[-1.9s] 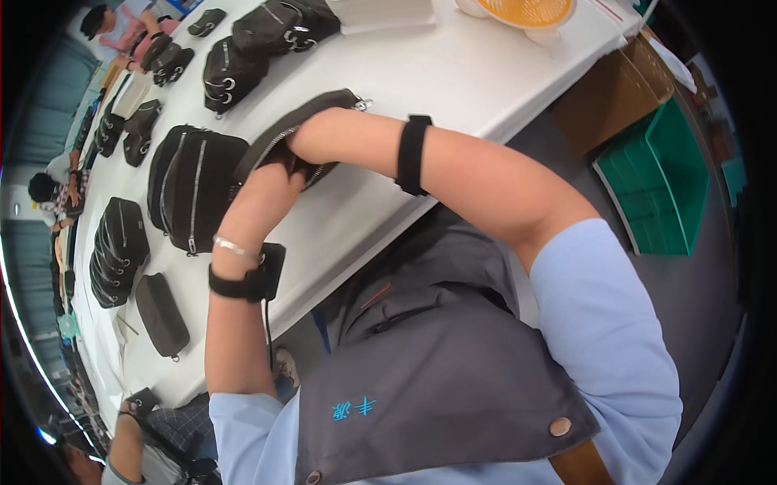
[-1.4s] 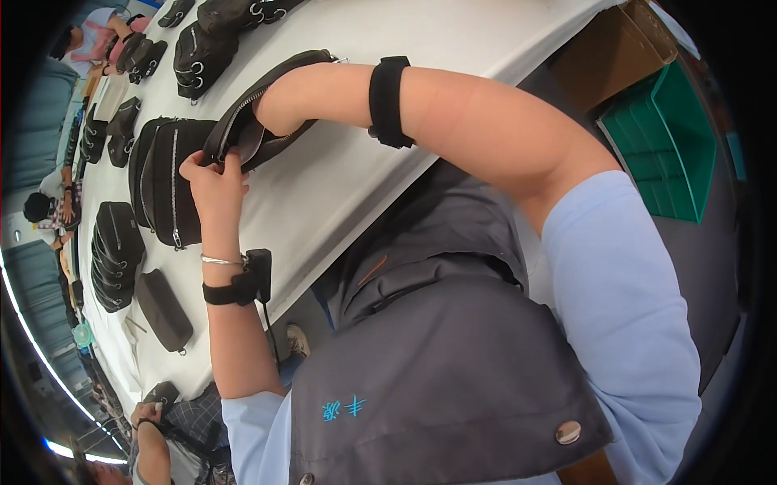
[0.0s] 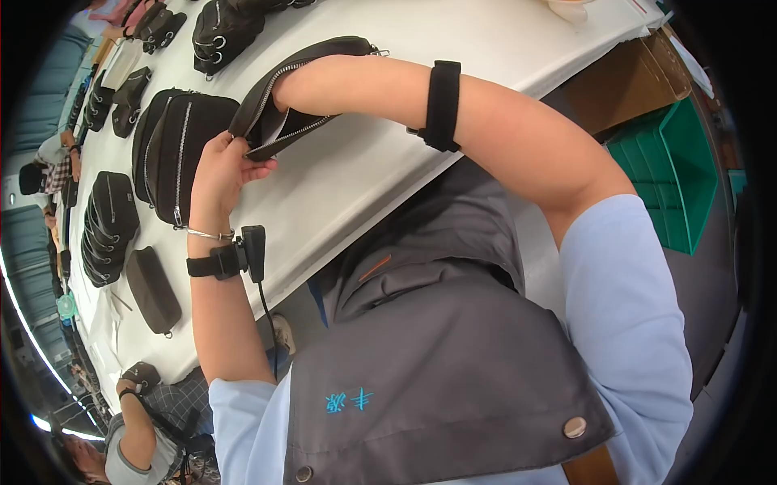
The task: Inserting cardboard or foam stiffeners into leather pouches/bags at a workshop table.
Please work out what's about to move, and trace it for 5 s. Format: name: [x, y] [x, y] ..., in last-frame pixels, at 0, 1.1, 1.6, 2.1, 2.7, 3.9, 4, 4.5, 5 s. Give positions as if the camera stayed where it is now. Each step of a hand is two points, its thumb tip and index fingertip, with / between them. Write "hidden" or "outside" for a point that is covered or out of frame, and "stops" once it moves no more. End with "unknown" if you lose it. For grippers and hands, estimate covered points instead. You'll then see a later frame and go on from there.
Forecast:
left hand: [244, 143]/[258, 139] [245, 137]/[255, 136] [242, 131]/[252, 128] [240, 130]/[255, 127] [248, 132]/[256, 128] [251, 126]/[258, 128] [252, 127]/[259, 130] [259, 130]/[266, 128] [267, 129]/[269, 128]
right hand: [306, 102]/[290, 107] [315, 106]/[312, 106] [308, 106]/[303, 105] [308, 109]/[304, 108] [304, 108]/[287, 107] [313, 103]/[307, 108] [318, 107]/[313, 111] [323, 120]/[323, 119] [323, 118]/[321, 116]

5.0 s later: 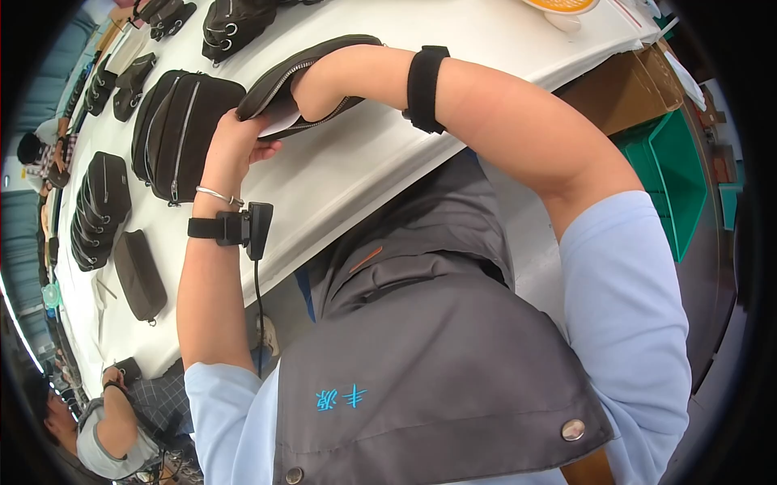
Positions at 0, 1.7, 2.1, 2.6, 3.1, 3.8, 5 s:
white stiffener sheet: [280, 118] [269, 142] [270, 138] [273, 142] hidden hidden hidden
left hand: [269, 114]/[270, 115] [262, 169]/[267, 154] [268, 166]/[274, 152] [260, 166]/[265, 159] [263, 138]/[265, 104] [276, 121]/[277, 122] [292, 104]/[290, 98]
right hand: [325, 106]/[322, 106] [307, 134]/[293, 131] [316, 132]/[300, 128] [322, 140]/[297, 133] [287, 122]/[279, 119] [312, 116]/[306, 112] [335, 118]/[333, 119]

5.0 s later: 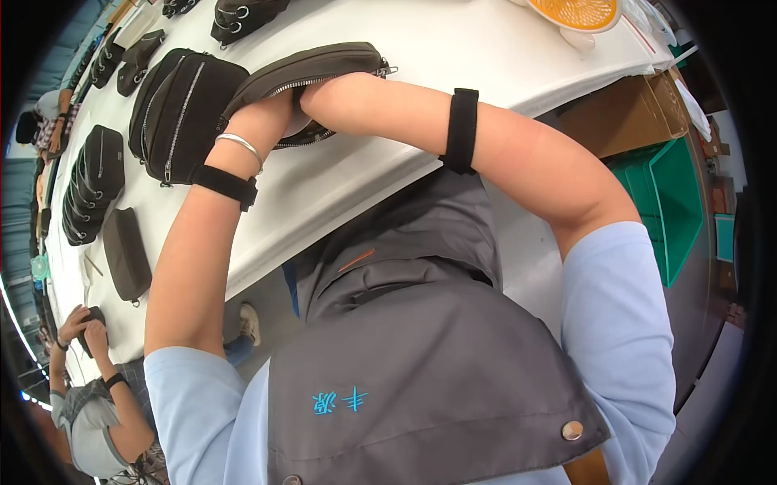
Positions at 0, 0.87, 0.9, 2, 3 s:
white stiffener sheet: hidden [326, 97] [325, 96] [324, 116] [323, 121]
left hand: [293, 94]/[292, 88] [324, 78]/[317, 71] [320, 77]/[313, 72] [320, 82]/[323, 82] [304, 83]/[307, 90]
right hand: [335, 112]/[334, 112] [362, 115]/[346, 83] [360, 112]/[340, 79] [356, 102]/[348, 104] [351, 109]/[349, 110]

